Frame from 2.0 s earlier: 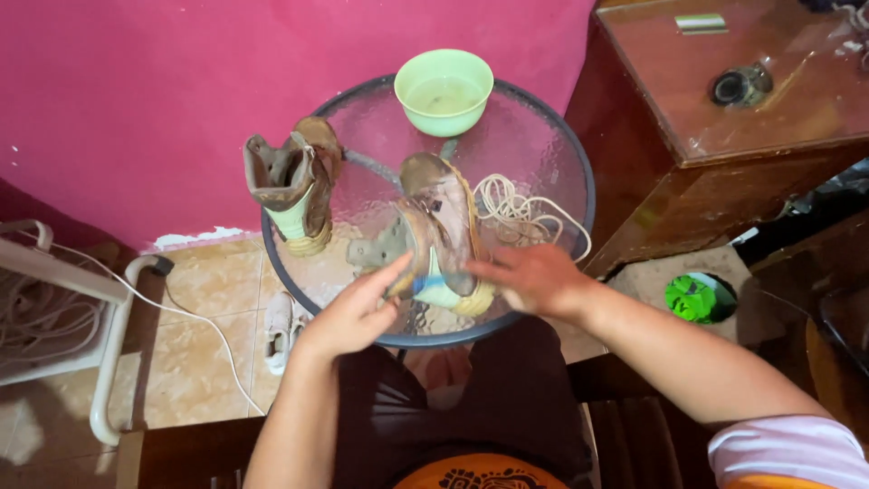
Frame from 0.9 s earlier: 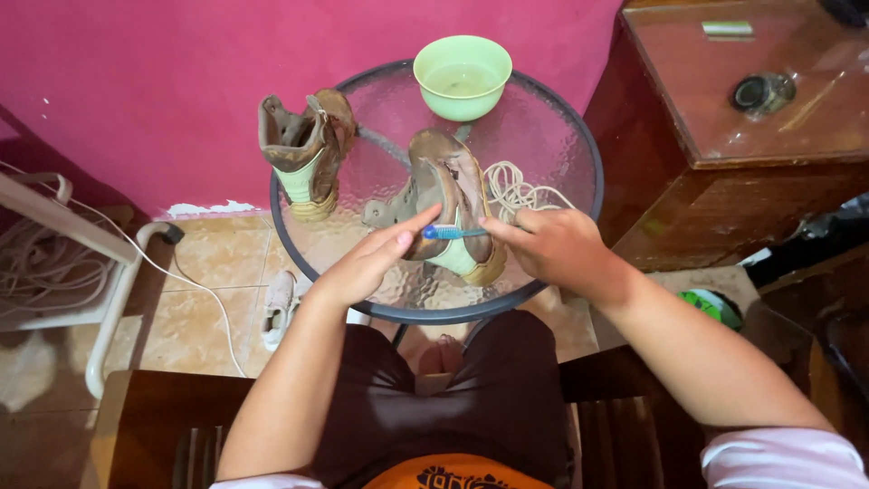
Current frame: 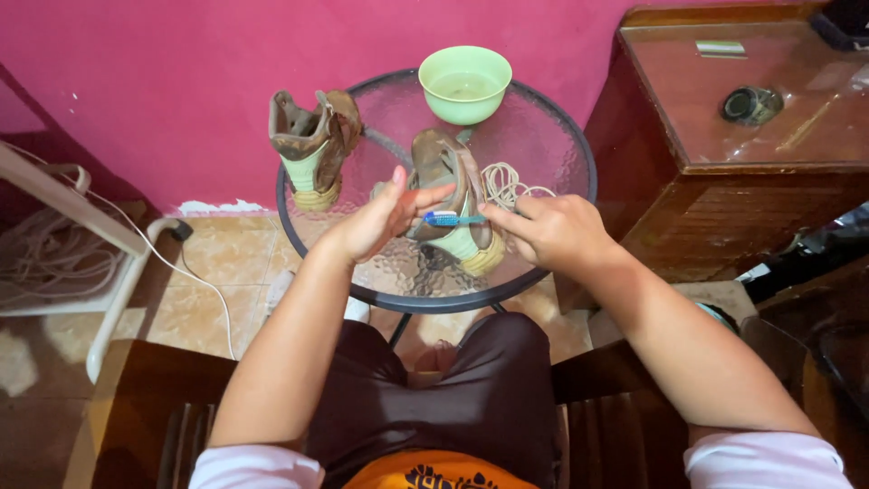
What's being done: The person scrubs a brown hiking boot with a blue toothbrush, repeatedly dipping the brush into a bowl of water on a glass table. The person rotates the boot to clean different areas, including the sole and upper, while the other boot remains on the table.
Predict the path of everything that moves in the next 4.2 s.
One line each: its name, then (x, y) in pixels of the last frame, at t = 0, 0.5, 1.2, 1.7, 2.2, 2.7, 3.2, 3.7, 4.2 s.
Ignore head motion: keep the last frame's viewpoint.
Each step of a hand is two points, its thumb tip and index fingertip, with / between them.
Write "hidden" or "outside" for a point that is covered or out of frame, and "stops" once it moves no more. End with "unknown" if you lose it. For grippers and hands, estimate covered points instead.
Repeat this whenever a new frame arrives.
blue toothbrush: (470, 220) (472, 227) (491, 210) (464, 236) (497, 201) (466, 227) (497, 200) (471, 225) (501, 201)
left hand: (393, 170)/(448, 187) (422, 179)/(458, 187) (430, 179)/(458, 190) (442, 170)/(466, 188) (435, 163)/(461, 181) (451, 157)/(473, 181) (437, 159)/(474, 181) (445, 154)/(476, 179) (442, 170)/(460, 201)
right hand: (510, 232)/(482, 208) (506, 232)/(490, 218) (513, 211)/(512, 195) (480, 234)/(478, 219) (517, 204)/(518, 188) (485, 223)/(486, 210) (515, 202)/(517, 187) (491, 224)/(488, 211) (522, 203)/(521, 190)

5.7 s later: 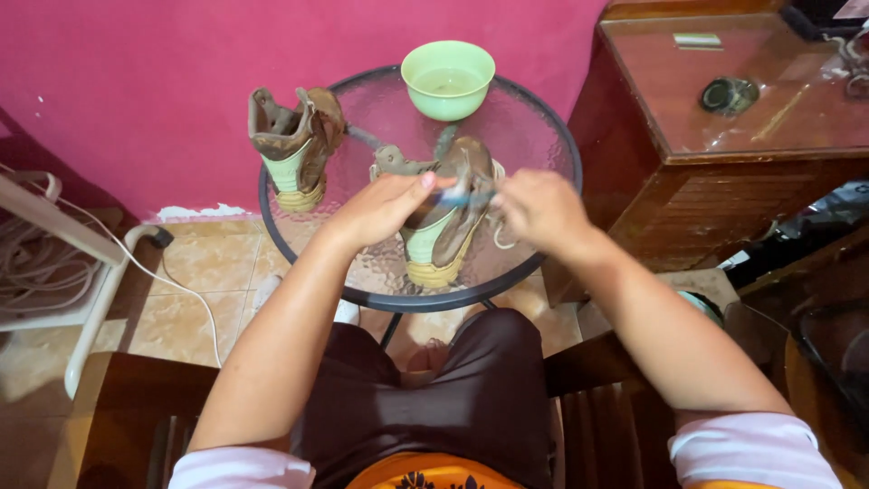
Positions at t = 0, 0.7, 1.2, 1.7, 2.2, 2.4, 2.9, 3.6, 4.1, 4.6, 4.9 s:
brown hiking boot: (444, 215) (451, 216) (454, 220) (450, 225) (453, 228) (450, 230) (448, 232) (450, 231) (449, 231) (450, 233) (443, 228)
blue toothbrush: (482, 198) (499, 178) (470, 216) (504, 173) (502, 205) (475, 233) (479, 225) (495, 199) (477, 218) (522, 175) (484, 235)
left hand: (431, 171)/(452, 193) (444, 207)/(453, 187) (427, 228)/(457, 188) (427, 233)/(455, 206) (438, 237)/(451, 218) (437, 237)/(445, 232) (437, 226)/(447, 223) (432, 218)/(449, 217) (433, 223)/(452, 220) (423, 234)/(435, 231) (444, 215)/(438, 212)
right hand: (498, 202)/(499, 195) (510, 184)/(505, 177) (489, 212)/(491, 208) (519, 180)/(515, 175) (515, 201)/(514, 198) (486, 227)/(500, 220) (491, 219)/(507, 211) (507, 198)/(510, 191) (494, 214)/(493, 208) (531, 180)/(533, 181) (493, 231)/(514, 225)

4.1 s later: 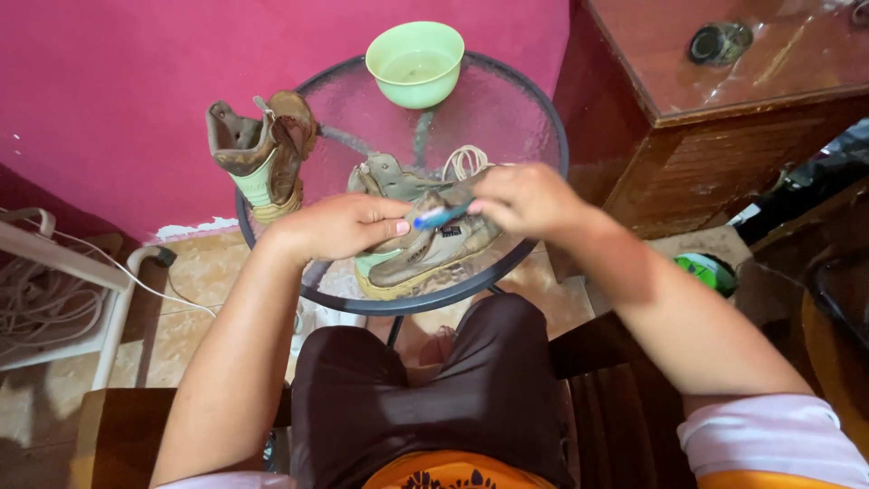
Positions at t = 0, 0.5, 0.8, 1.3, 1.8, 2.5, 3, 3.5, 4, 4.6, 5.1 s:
blue toothbrush: (458, 212) (499, 161) (464, 231) (484, 190) (483, 193) (482, 192) (449, 234) (462, 218) (466, 207) (441, 247) (474, 198)
left hand: (406, 226)/(428, 219) (398, 239)/(413, 233) (418, 216)/(414, 211) (414, 236)/(423, 220) (411, 239)/(408, 243) (401, 232)/(411, 228) (407, 226)/(407, 228) (405, 223)/(410, 223) (411, 197)/(411, 195) (418, 206)/(405, 199) (409, 214)/(385, 213)
right hand: (475, 206)/(473, 200) (509, 166)/(512, 165) (473, 226)/(496, 215) (488, 193)/(510, 192) (490, 195)/(509, 199) (490, 193)/(512, 186) (460, 232)/(489, 222) (472, 215)/(490, 203) (471, 208)/(495, 200) (447, 246)/(462, 234) (487, 202)/(499, 203)

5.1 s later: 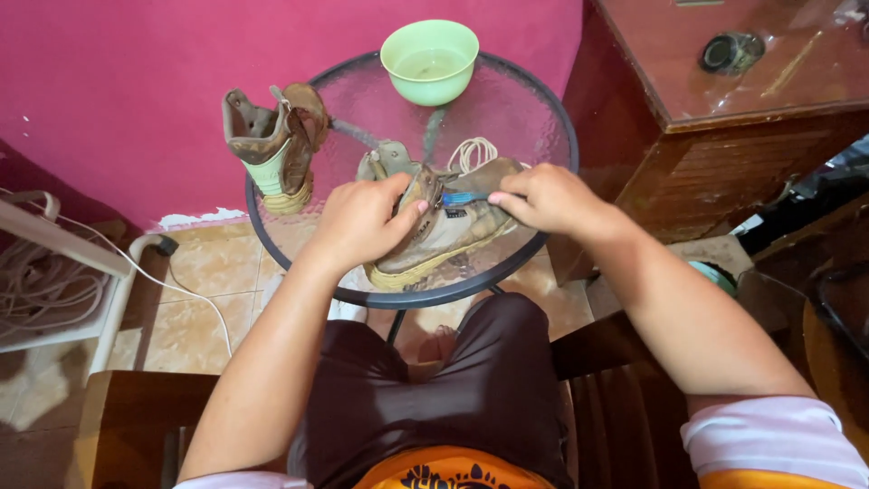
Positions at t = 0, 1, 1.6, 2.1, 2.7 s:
blue toothbrush: (482, 197) (508, 198) (528, 191) (513, 197) (515, 221)
left hand: (419, 209)/(396, 207) (429, 212)/(408, 205) (431, 209)/(415, 203) (437, 207)/(418, 196) (414, 211)/(358, 168)
right hand: (496, 201)/(507, 202) (513, 209)/(521, 209) (537, 197)/(546, 202) (519, 203)/(535, 207) (529, 223)/(538, 226)

